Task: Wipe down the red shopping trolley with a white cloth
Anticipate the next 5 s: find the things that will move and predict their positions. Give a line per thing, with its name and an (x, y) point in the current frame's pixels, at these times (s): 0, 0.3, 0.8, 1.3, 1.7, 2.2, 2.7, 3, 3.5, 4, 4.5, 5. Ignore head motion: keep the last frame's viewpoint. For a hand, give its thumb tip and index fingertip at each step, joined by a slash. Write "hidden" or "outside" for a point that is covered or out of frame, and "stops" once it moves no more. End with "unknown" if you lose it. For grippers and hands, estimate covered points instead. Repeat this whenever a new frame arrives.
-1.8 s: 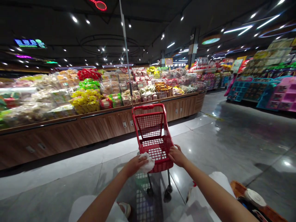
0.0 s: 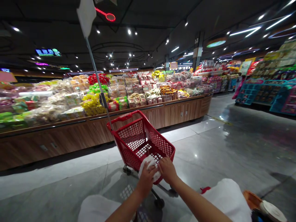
red shopping trolley: (142, 145) (144, 146) (152, 146) (158, 145) (164, 145) (174, 146) (176, 143) (173, 140) (167, 136) (166, 136) (165, 137) (163, 140)
white cloth: (149, 166) (145, 161) (130, 141) (131, 143) (128, 134) (150, 136) (156, 134) (149, 126) (160, 133) (156, 130) (137, 129) (142, 138)
left hand: (151, 176)/(159, 169) (142, 166)/(149, 162) (128, 143)/(134, 140) (122, 149)/(127, 149) (129, 142)/(135, 136) (149, 142)/(152, 140) (161, 141)/(162, 138) (152, 130)/(153, 129) (167, 141)/(169, 140) (161, 135)/(163, 135) (140, 135)/(141, 133) (146, 136)/(151, 134)
right hand: (159, 163)/(158, 167) (158, 169)/(159, 172) (174, 152)/(175, 159) (175, 152)/(174, 149) (166, 153)/(162, 145) (162, 142)/(163, 148) (175, 142)/(177, 148) (178, 141)/(179, 145) (171, 138)/(171, 131) (167, 139)/(170, 142) (168, 138)/(170, 142) (170, 141)/(171, 143)

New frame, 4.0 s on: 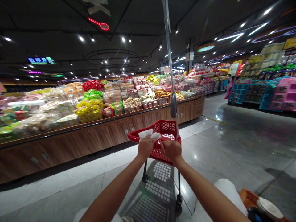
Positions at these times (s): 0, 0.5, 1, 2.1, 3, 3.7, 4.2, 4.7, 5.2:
red shopping trolley: (159, 139) (158, 140) (157, 144) (159, 147) (153, 146) (145, 147) (140, 150) (136, 154) (134, 157)
white cloth: (149, 134) (131, 135) (136, 143) (153, 151) (146, 147) (142, 151) (154, 151) (147, 154) (144, 162)
left hand: (155, 139)/(156, 138) (133, 140)/(135, 138) (139, 141)/(144, 139) (153, 146)/(154, 148) (151, 147)/(154, 144) (144, 150)/(146, 146) (155, 150)/(156, 147) (150, 147)/(153, 145) (146, 162)/(144, 160)
right hand: (160, 142)/(164, 145) (161, 142)/(164, 145) (164, 145)/(165, 147) (185, 148)/(183, 156) (171, 141)/(174, 145) (167, 140)/(169, 144) (166, 141)/(169, 145) stops

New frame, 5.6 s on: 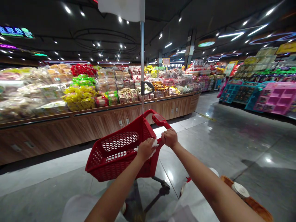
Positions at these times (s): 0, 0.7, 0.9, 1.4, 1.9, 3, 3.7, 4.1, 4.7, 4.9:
red shopping trolley: (127, 149) (137, 142) (139, 141) (143, 139) (149, 140) (156, 139) (150, 143) (145, 140) (138, 140) (138, 138)
white cloth: (153, 147) (130, 154) (137, 152) (125, 161) (136, 166) (148, 159) (146, 166) (151, 164) (148, 163) (140, 165)
left hand: (157, 145)/(155, 142) (133, 156)/(133, 152) (137, 155)/(138, 150) (123, 166)/(130, 158) (133, 169)/(138, 163) (145, 161)/(148, 158) (142, 167)/(145, 163) (159, 165)/(156, 157) (149, 164)/(150, 158) (141, 166)/(143, 161)
right hand: (161, 133)/(163, 138) (147, 143)/(146, 145) (143, 150)/(141, 145) (150, 141)/(152, 137) (147, 157)/(148, 164) (149, 140)/(149, 144) (160, 156)/(158, 159) (156, 154)/(156, 159) (151, 162)/(152, 160) (152, 160)/(154, 158)

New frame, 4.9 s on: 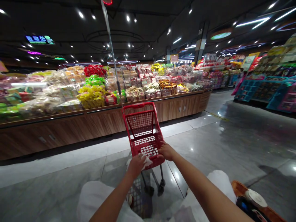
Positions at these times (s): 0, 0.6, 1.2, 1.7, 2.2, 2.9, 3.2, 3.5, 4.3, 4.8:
red shopping trolley: (143, 136) (144, 137) (147, 138) (151, 137) (154, 138) (148, 138) (143, 138) (141, 139) (138, 141) (138, 141)
white cloth: (145, 162) (143, 163) (142, 162) (151, 163) (147, 147) (148, 148) (149, 153) (154, 154) (151, 151) (121, 140)
left hand: (146, 163)/(148, 158) (142, 163)/(146, 159) (141, 162)/(146, 158) (149, 165)/(154, 160) (148, 149)/(152, 146) (150, 150)/(155, 144) (152, 154)/(150, 147) (155, 152)/(155, 151) (153, 150)/(155, 149) (130, 145)/(134, 143)
right hand: (156, 158)/(159, 156) (155, 158)/(158, 158) (158, 158)/(161, 158) (155, 165)/(154, 164) (172, 154)/(176, 161) (160, 156)/(158, 152) (159, 159)/(159, 153) (161, 158)/(160, 153) (160, 155)/(161, 150) (159, 152)/(159, 145)

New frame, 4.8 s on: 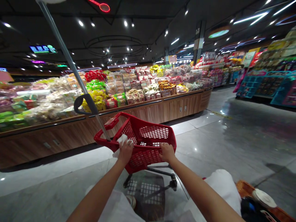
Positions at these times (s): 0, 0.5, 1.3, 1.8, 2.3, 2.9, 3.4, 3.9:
red shopping trolley: (139, 142) (139, 142) (138, 142) (142, 143) (146, 142) (154, 139) (154, 134) (153, 132)
white cloth: (122, 142) (143, 147) (150, 146) (108, 141) (104, 138) (123, 128) (144, 130) (139, 123)
left hand: (131, 146)/(135, 144) (146, 149)/(149, 147) (150, 148)/(154, 144) (98, 149)/(107, 143) (110, 145)/(115, 139) (125, 131)/(127, 130) (145, 126)/(146, 122) (138, 124)/(139, 122)
right hand: (160, 153)/(160, 146) (163, 153)/(161, 146) (164, 152)/(161, 146) (168, 142)/(166, 138) (121, 142)/(118, 137) (151, 139)/(154, 143) (163, 136)/(161, 131) (151, 133)/(152, 137)

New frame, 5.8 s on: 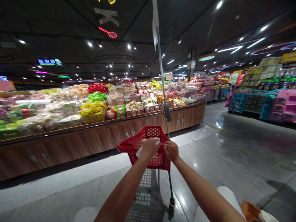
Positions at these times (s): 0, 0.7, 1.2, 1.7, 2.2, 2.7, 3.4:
red shopping trolley: (148, 149) (154, 146) (155, 147) (154, 153) (152, 153) (152, 151) (153, 154)
white cloth: (147, 147) (138, 151) (154, 153) (159, 161) (163, 161) (159, 158) (146, 164)
left hand: (157, 142)/(158, 142) (140, 142)/(142, 141) (155, 150)/(158, 148) (160, 150)/(163, 149) (164, 159)/(163, 150) (158, 156)/(161, 151) (148, 160)/(150, 156)
right hand: (164, 144)/(165, 151) (164, 138)/(160, 136) (172, 142)/(170, 148) (168, 152)/(169, 155) (173, 148)/(174, 150) (172, 148)/(173, 150) (175, 148)/(177, 151)

